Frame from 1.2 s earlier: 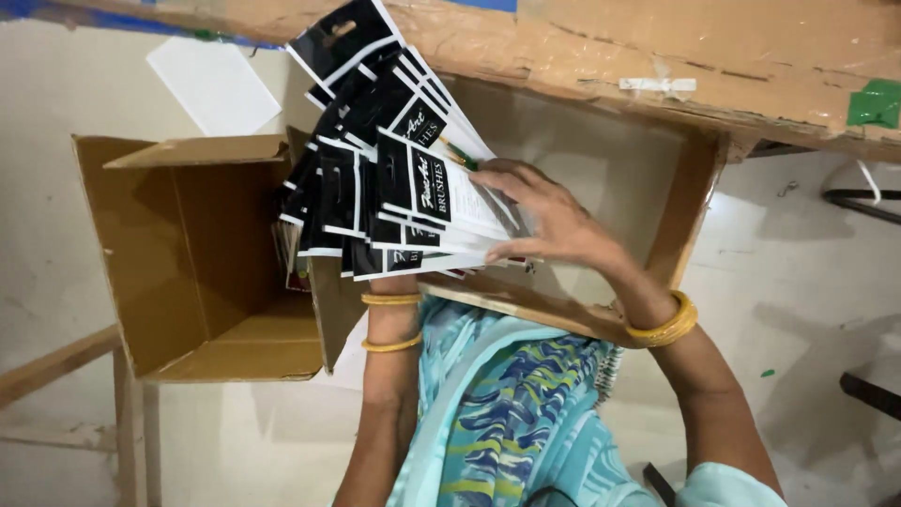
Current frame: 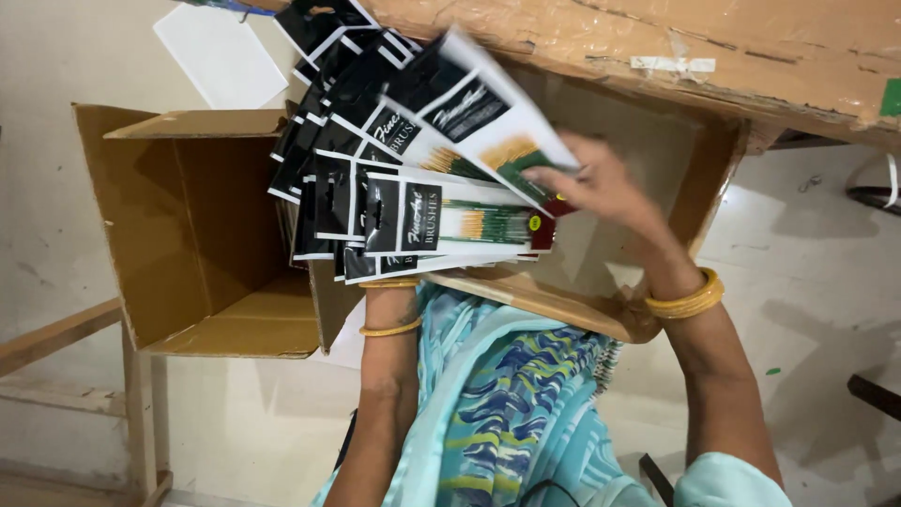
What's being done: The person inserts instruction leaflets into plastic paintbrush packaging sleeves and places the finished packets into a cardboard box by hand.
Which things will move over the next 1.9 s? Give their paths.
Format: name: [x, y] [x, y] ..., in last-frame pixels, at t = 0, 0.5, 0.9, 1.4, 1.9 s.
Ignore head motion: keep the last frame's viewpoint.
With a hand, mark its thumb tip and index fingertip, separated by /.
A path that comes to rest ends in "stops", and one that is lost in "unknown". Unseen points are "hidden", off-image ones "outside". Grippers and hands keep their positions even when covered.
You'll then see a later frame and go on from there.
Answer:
bunch of black-and-white paintbrush packets: [408, 169] [497, 223] [588, 230] [557, 204] [516, 231]
left hand: [482, 216]/[483, 229] [521, 180]/[523, 206] [615, 165]/[605, 189] [517, 279]/[506, 262] [473, 354]/[461, 306]
right hand: [534, 188]/[525, 162] [553, 295]/[577, 174] [587, 291]/[614, 228] [566, 300]/[582, 213] [559, 293]/[558, 219]

